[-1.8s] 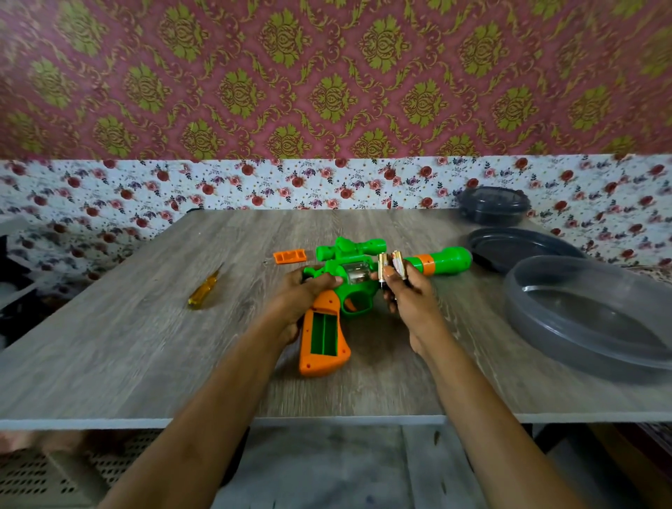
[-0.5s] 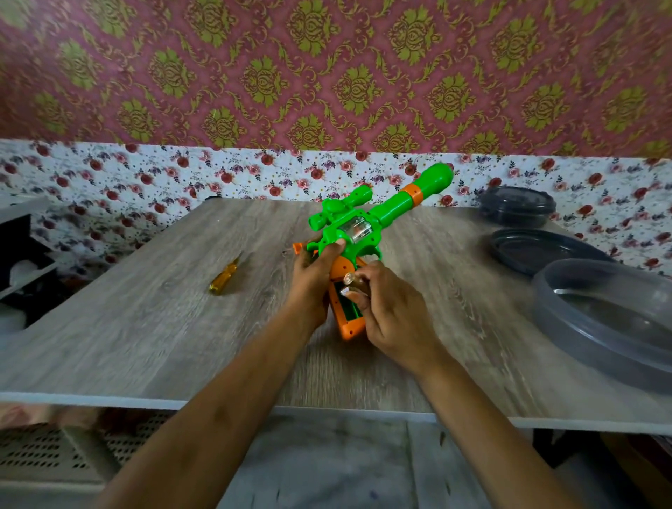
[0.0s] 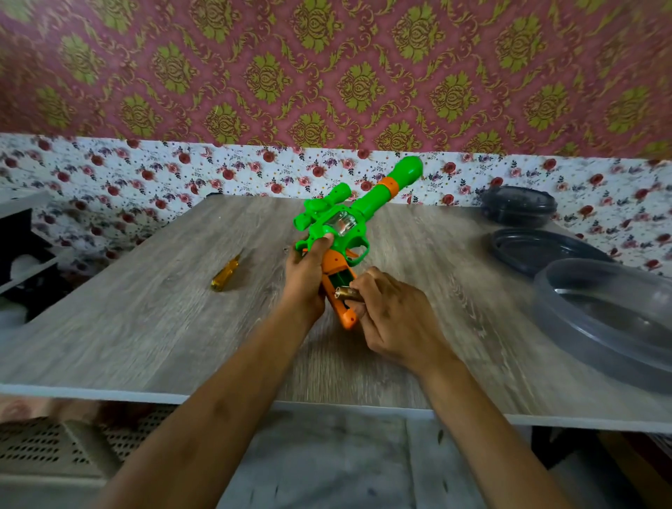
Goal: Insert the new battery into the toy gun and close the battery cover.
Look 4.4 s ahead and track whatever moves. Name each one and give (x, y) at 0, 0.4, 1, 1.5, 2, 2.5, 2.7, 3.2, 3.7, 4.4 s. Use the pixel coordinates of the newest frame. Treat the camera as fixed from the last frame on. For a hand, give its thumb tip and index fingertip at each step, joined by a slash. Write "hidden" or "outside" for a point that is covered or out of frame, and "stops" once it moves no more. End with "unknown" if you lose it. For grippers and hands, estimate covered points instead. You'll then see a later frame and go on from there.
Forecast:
green and orange toy gun: (342, 225) (344, 225) (342, 232) (347, 235) (347, 233) (356, 241) stops
AA battery: (348, 293) (352, 292) (345, 280) (341, 287) (424, 239) (430, 258) (420, 253) (366, 267) (352, 285) (352, 291)
AA battery: hidden hidden hidden hidden (421, 271) (448, 262) (445, 259) (417, 282) (390, 307) (400, 285)
left hand: (332, 236)/(324, 234) (332, 237)/(324, 233) (334, 243)/(334, 239) (342, 247)/(340, 240) (337, 240)/(330, 239) (345, 250)/(336, 246) (343, 249)/(337, 245) (334, 246)/(350, 247) (338, 248)/(349, 246) (337, 248)/(333, 249)
right hand: (353, 304)/(356, 287) (351, 301)/(352, 288) (349, 286)/(347, 265) (349, 289)/(353, 261) (418, 233)/(405, 263) (426, 249)/(428, 241) (417, 249)/(427, 240) (378, 265)/(375, 248) (368, 285)/(346, 269) (359, 298)/(366, 274)

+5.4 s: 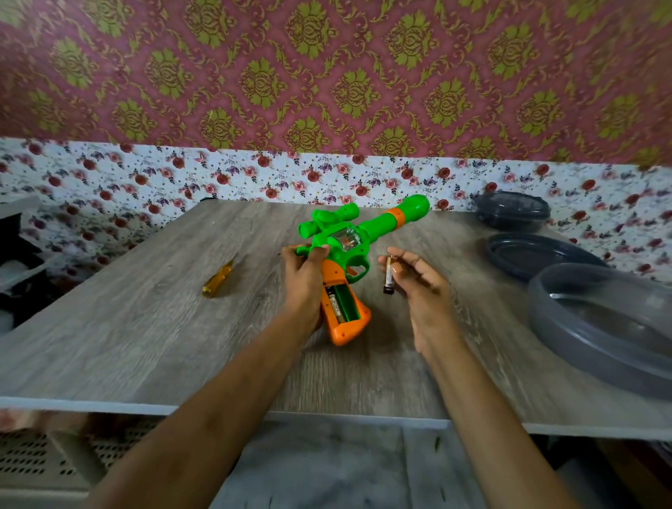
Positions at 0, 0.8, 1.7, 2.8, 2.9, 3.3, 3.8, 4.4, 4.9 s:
green and orange toy gun: (348, 239) (351, 242) (355, 238) (384, 223) (388, 224) (395, 221) (394, 219) (403, 213) (405, 215)
orange battery cover: (300, 249) (300, 249) (300, 249) (300, 249) (300, 249) (315, 248) (317, 232) (331, 258) (344, 254)
AA battery: (333, 304) hidden (332, 312) (368, 299) (370, 297) (368, 290) (363, 287) stops
AA battery: (338, 303) (337, 311) (339, 310) (375, 296) (376, 294) (374, 288) (368, 286) (372, 280) (373, 283)
AA battery: (390, 275) (348, 306) (346, 307) (381, 293) (382, 291) (379, 286) (374, 283) (378, 279) (379, 281)
left hand: (326, 248)/(313, 250) (327, 249)/(314, 254) (329, 245)/(318, 250) (356, 271)/(355, 269) (354, 267)/(356, 268) (311, 240)/(306, 231) (317, 238)/(314, 227) (332, 254)/(335, 230) (342, 246)/(342, 226)
right hand: (392, 267)/(387, 250) (343, 289)/(339, 276) (367, 265)/(363, 261) (368, 267)/(369, 252) (370, 266)/(373, 252) (370, 258)/(378, 246) (368, 265)/(376, 243) (374, 260)/(380, 237) (377, 260)/(383, 241)

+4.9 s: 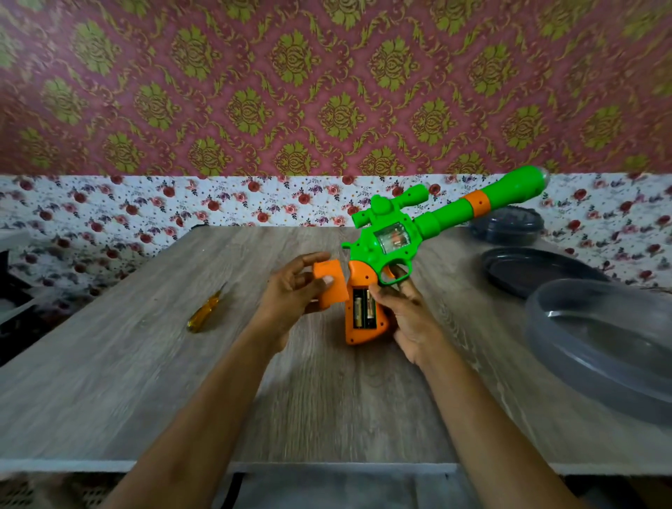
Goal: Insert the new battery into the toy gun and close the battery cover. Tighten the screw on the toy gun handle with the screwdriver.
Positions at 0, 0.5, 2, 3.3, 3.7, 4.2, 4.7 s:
orange battery cover: (331, 282) (347, 300) (352, 304) (358, 304) stops
left hand: (329, 274)/(329, 252) (348, 299)/(343, 275) (351, 299)/(340, 284) (271, 282)/(274, 272) (259, 275)/(261, 278) (275, 275)/(277, 279) (341, 289)/(339, 304)
right hand: (367, 286)/(372, 265) (373, 284)/(378, 261) (368, 285)/(371, 265) (359, 286)/(359, 281) stops

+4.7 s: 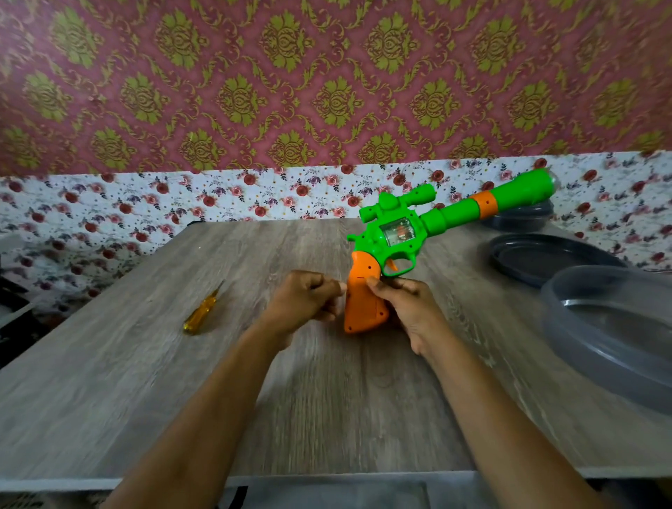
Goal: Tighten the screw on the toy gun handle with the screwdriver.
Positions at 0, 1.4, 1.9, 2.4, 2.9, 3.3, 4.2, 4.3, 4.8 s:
green and orange toy gun: (398, 232) (390, 241) (377, 238) (382, 230) (389, 209) (396, 213) stops
orange battery cover: (362, 300) (361, 305) (355, 309) (356, 303) (367, 278) stops
yellow screwdriver: (202, 311) (202, 311) (204, 306) (269, 234) (301, 228) (331, 248) (333, 250) (333, 250) (334, 242)
small screw: (345, 291) (348, 299) (343, 305) (344, 301) (356, 276) stops
left hand: (343, 285)/(341, 301) (300, 266)/(293, 280) (201, 314)/(192, 315) (267, 221)/(258, 222) (297, 221)/(279, 198) (328, 240)/(320, 215) (332, 242)/(328, 221) (333, 243)/(332, 222) (322, 231)/(322, 201)
right hand: (364, 278)/(364, 278) (361, 283)/(360, 286) (357, 285)/(355, 282) (359, 282)/(352, 281) (369, 259)/(365, 258) stops

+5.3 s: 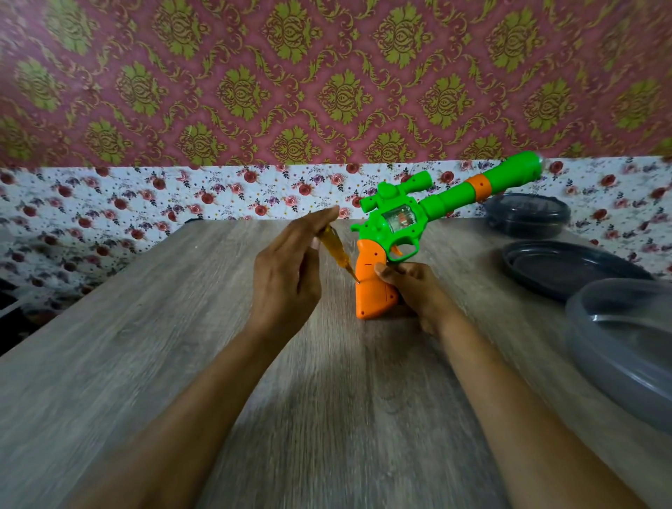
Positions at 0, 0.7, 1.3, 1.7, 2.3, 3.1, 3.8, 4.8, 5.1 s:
yellow screwdriver: (336, 248) (347, 256) (339, 250) (341, 258) (338, 248) (338, 253) (336, 249) stops
left hand: (311, 234)/(328, 202) (341, 240)/(345, 218) (323, 232)/(329, 210) (330, 234)/(336, 220) (322, 234)/(329, 202) (326, 231)/(328, 205) (313, 233)/(331, 209) (315, 230)/(330, 209) (313, 229)/(321, 206)

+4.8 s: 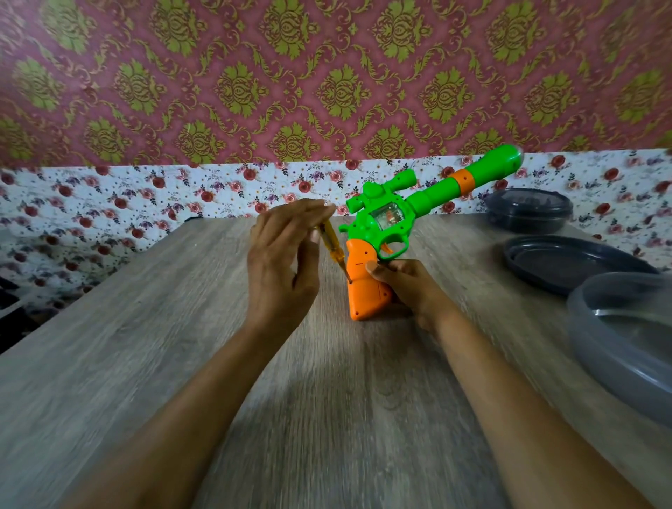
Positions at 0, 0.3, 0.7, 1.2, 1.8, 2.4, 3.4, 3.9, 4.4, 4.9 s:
yellow screwdriver: (332, 242) (330, 243) (331, 247) (332, 246) (338, 256) (331, 246) stops
left hand: (311, 225)/(326, 203) (309, 224)/(317, 201) (317, 227)/(321, 209) (317, 223)/(325, 200) (332, 230)/(336, 211) (313, 224)/(322, 194) (310, 228)/(326, 203) (307, 226)/(325, 198) stops

